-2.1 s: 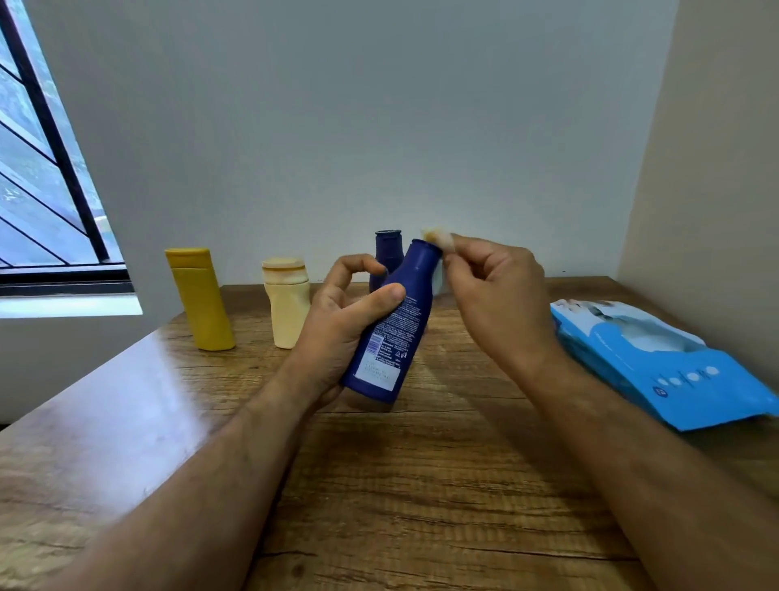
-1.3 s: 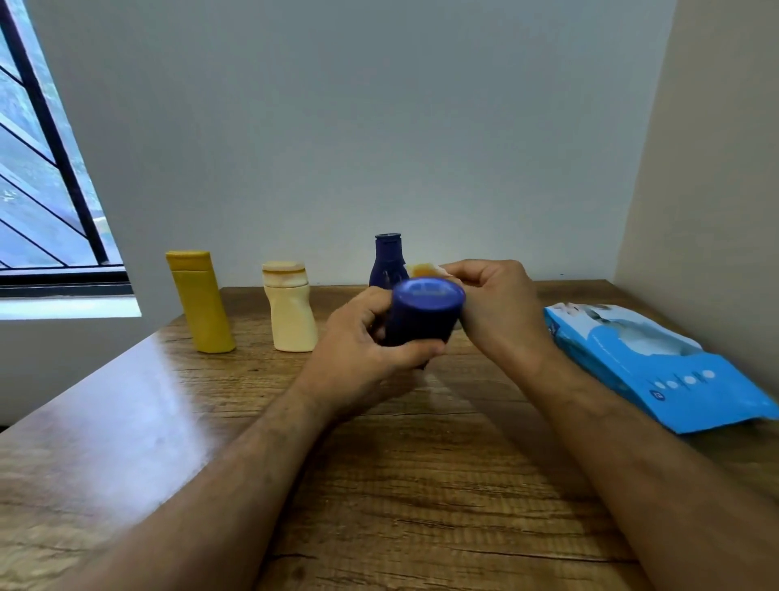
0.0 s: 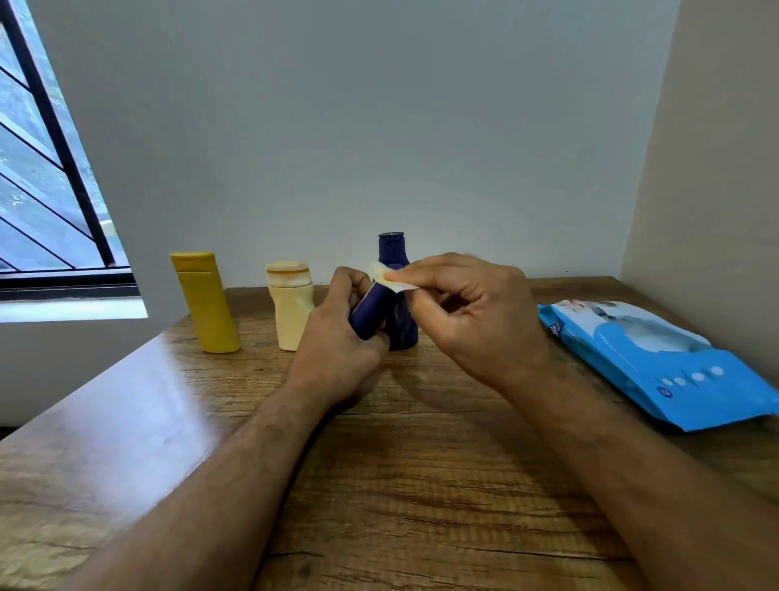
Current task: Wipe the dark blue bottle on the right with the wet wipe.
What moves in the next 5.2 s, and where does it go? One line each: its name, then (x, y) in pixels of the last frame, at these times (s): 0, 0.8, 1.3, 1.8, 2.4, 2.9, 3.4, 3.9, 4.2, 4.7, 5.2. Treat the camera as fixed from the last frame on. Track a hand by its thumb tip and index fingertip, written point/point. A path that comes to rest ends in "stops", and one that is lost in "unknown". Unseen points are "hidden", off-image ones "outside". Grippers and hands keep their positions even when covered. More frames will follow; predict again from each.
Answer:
dark blue lotion bottle: (371, 311) (387, 310) (371, 305) (388, 304) (385, 301) (401, 300) (434, 334) (400, 301) (403, 321) (408, 317) (509, 284)
stained white wet wipe: (387, 278) (383, 275) (390, 266) (416, 258) (408, 270) (433, 267) (443, 272) (449, 300) (449, 288) (457, 293) (500, 275)
left hand: (388, 336)/(375, 287) (404, 334)/(386, 285) (396, 335)/(382, 290) (401, 337)/(388, 300) (397, 326)/(379, 297) (414, 331)/(404, 299) (424, 319)/(425, 314) (413, 313)/(413, 298) (428, 317)/(423, 309) (425, 326)/(421, 287) (480, 325)/(432, 297)
right hand: (412, 285)/(392, 265) (414, 278)/(392, 252) (417, 276)/(401, 250) (426, 262)/(411, 252) (432, 276)/(415, 255) (444, 247)/(427, 247) (457, 270)/(441, 267) (454, 301)/(443, 304) (454, 266)/(447, 266) (463, 270)/(458, 268) (519, 252)/(513, 250)

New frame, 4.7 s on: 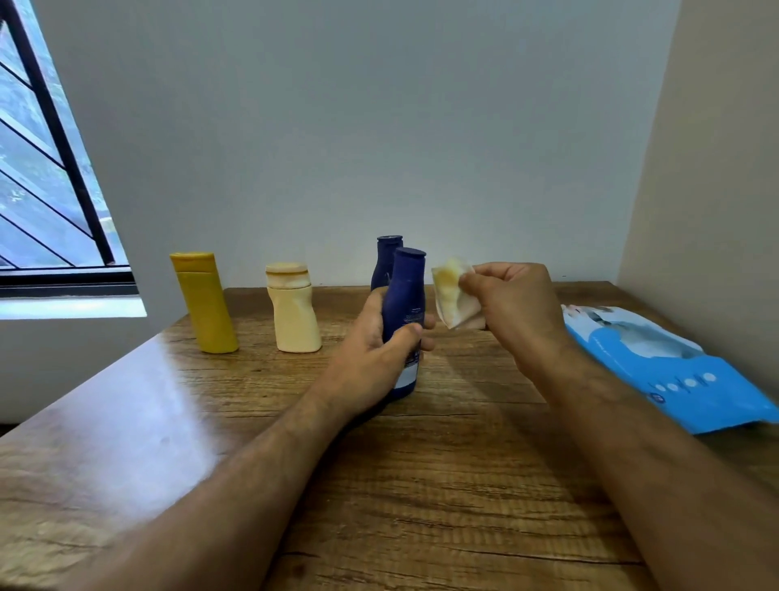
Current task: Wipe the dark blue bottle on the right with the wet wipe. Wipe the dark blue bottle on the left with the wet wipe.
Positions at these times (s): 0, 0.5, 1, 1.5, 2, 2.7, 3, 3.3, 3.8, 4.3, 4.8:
dark blue lotion bottle: (404, 319) (459, 295) (488, 277) (490, 281) (479, 262) stops
dark blue lotion bottle: (383, 268) (383, 268) (383, 268) (383, 268) (383, 268) (383, 268) (424, 288) (453, 317) (394, 314) (374, 305) (380, 312)
stained white wet wipe: (455, 294) (498, 276) (516, 267) (508, 275) (497, 282) (460, 289) (453, 292) (451, 278) (416, 276) (405, 289) (399, 297)
left hand: (423, 326)/(419, 288) (477, 326)/(430, 297) (497, 301)/(446, 285) (492, 314)/(445, 295) (485, 340)/(440, 314) (440, 303)/(358, 255) (429, 304)/(382, 277) (449, 332)/(427, 298) (410, 282)/(424, 288) (377, 278)/(406, 288) (374, 277)/(398, 285)
right hand: (461, 271)/(457, 269) (517, 254)/(511, 252) (542, 249)/(533, 250) (533, 266)/(522, 262) (516, 264)/(512, 265) (476, 265)/(476, 260) (470, 272)/(469, 263) (468, 256)/(464, 249) (428, 289)/(417, 268) (419, 295)/(405, 274) (410, 307)/(400, 291)

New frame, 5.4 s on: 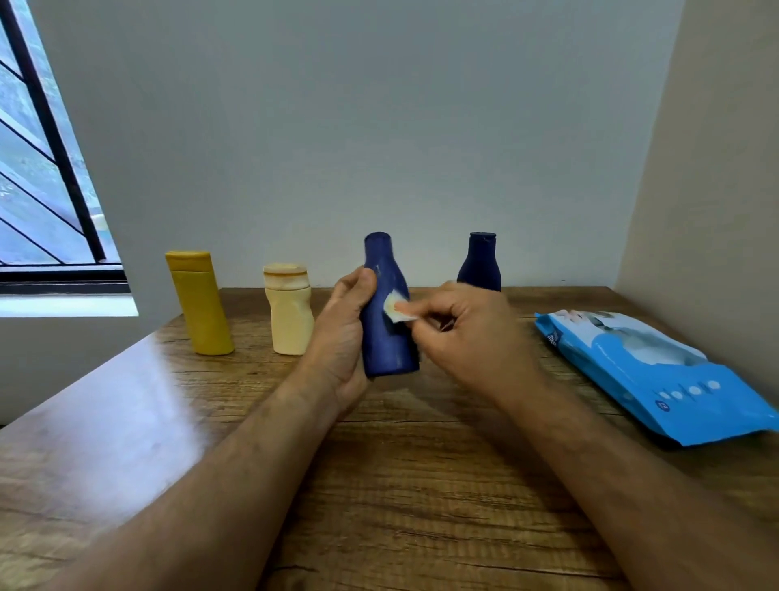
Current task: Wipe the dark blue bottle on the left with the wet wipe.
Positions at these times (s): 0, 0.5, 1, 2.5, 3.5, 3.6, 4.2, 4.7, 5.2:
dark blue lotion bottle: (386, 307) (402, 320) (399, 329) (407, 329) (396, 317) (401, 327) (403, 322) (409, 315) (396, 313)
stained white wet wipe: (397, 307) (412, 292) (404, 309) (414, 289) (380, 355) (401, 302) (407, 299) (424, 278) (416, 285)
left hand: (375, 272)/(385, 276) (379, 284)/(407, 290) (380, 288)/(416, 299) (395, 292)/(419, 285) (380, 285)/(405, 286) (392, 287)/(418, 290) (386, 275)/(417, 290) (414, 287)/(416, 265) (381, 288)/(408, 292)
right hand: (406, 313)/(395, 302) (416, 297)/(410, 285) (407, 309)/(402, 306) (414, 295)/(411, 290) (386, 353)/(375, 349) (403, 305)/(397, 301) (408, 298)/(402, 296) (426, 278)/(422, 270) (420, 285)/(413, 284)

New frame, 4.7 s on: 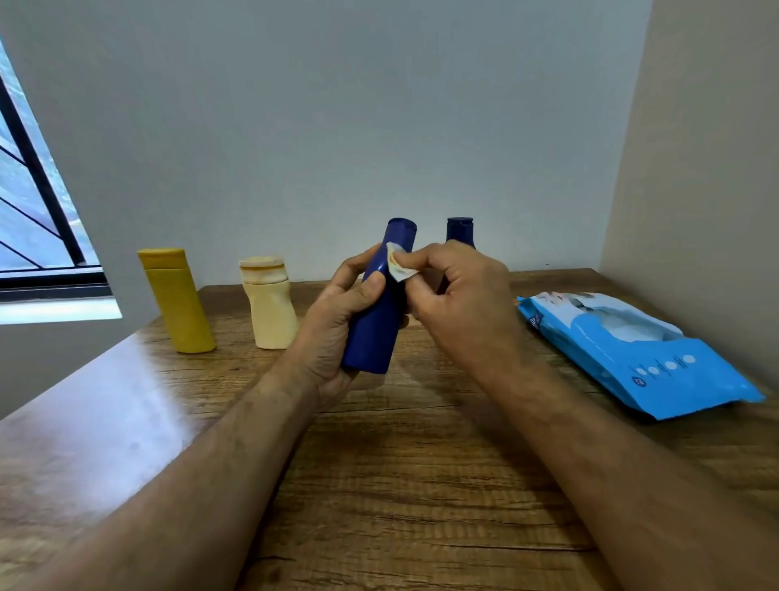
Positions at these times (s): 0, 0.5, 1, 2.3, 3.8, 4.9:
dark blue lotion bottle: (381, 301) (373, 300) (362, 302) (387, 316) (362, 296) (384, 316)
stained white wet wipe: (399, 263) (391, 272) (360, 320) (388, 289) (368, 345) (392, 285)
left hand: (389, 273)/(392, 251) (359, 276)/(387, 280) (354, 259)/(392, 286) (364, 280)/(400, 289) (344, 254)/(380, 279) (380, 274)/(412, 298)
right hand: (401, 263)/(396, 256) (395, 271)/(388, 270) (359, 318)/(352, 313) (392, 292)/(382, 287) (374, 345)/(363, 341) (393, 287)/(388, 283)

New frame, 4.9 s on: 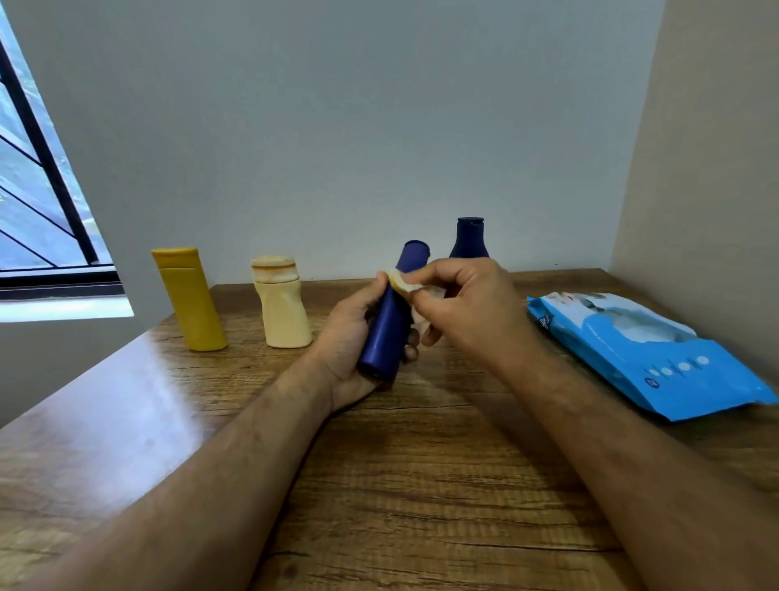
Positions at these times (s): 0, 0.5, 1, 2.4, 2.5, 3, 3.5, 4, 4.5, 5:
dark blue lotion bottle: (393, 313) (398, 307) (395, 279) (404, 284) (401, 291) (398, 306) (398, 311) (387, 302) (386, 290) (402, 294)
stained white wet wipe: (402, 283) (412, 269) (427, 263) (430, 256) (421, 257) (412, 258) (409, 259) (408, 268) (410, 275) (422, 270)
left hand: (389, 272)/(421, 296) (407, 280)/(425, 286) (417, 307)/(392, 236) (425, 298)/(414, 255) (417, 299)/(415, 275) (395, 306)/(404, 255) (441, 326)/(404, 253) (417, 295)/(415, 260) (368, 263)/(365, 248) (407, 317)/(404, 253)
right hand: (403, 285)/(397, 281) (413, 265)/(407, 260) (432, 269)/(426, 257) (440, 261)/(433, 247) (436, 264)/(425, 245) (431, 262)/(413, 238) (429, 262)/(410, 243) (416, 271)/(407, 262) (416, 276)/(403, 271) (426, 270)/(414, 264)

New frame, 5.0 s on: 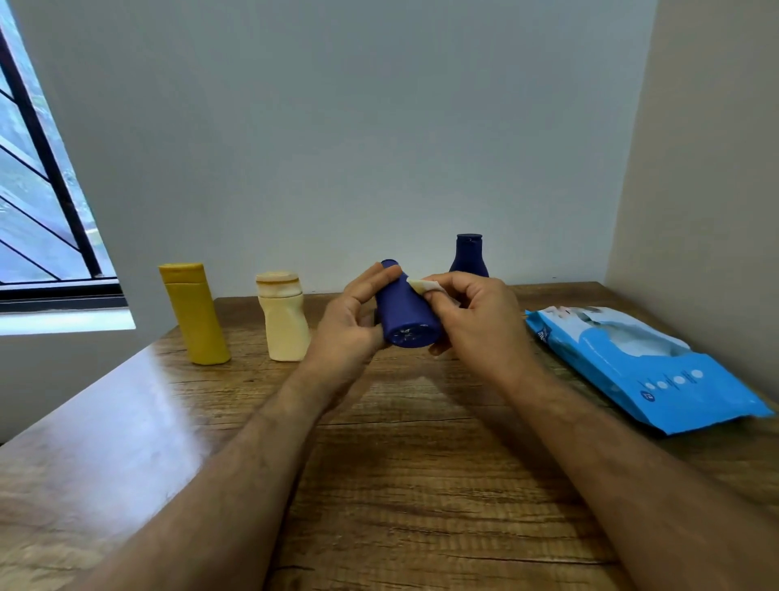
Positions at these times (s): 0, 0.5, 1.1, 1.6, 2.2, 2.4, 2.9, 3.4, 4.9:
dark blue lotion bottle: (405, 310) (396, 303) (383, 302) (389, 305) (383, 310) (382, 298) (382, 298) (384, 297) (397, 299)
stained white wet wipe: (425, 286) (428, 272) (414, 290) (422, 284) (395, 294) (417, 283) (421, 288) (420, 277) (420, 282)
left hand: (410, 332)/(407, 270) (423, 319)/(407, 287) (404, 314)/(395, 285) (410, 320)/(402, 290) (410, 320)/(405, 293) (408, 315)/(400, 283) (411, 314)/(402, 281) (410, 317)/(403, 284) (397, 330)/(402, 262)
right hand: (428, 286)/(417, 281) (434, 274)/(421, 263) (421, 292)/(409, 276) (429, 286)/(417, 272) (410, 293)/(392, 278) (429, 280)/(414, 268) (431, 284)/(417, 275) (435, 275)/(417, 265) (421, 278)/(413, 277)

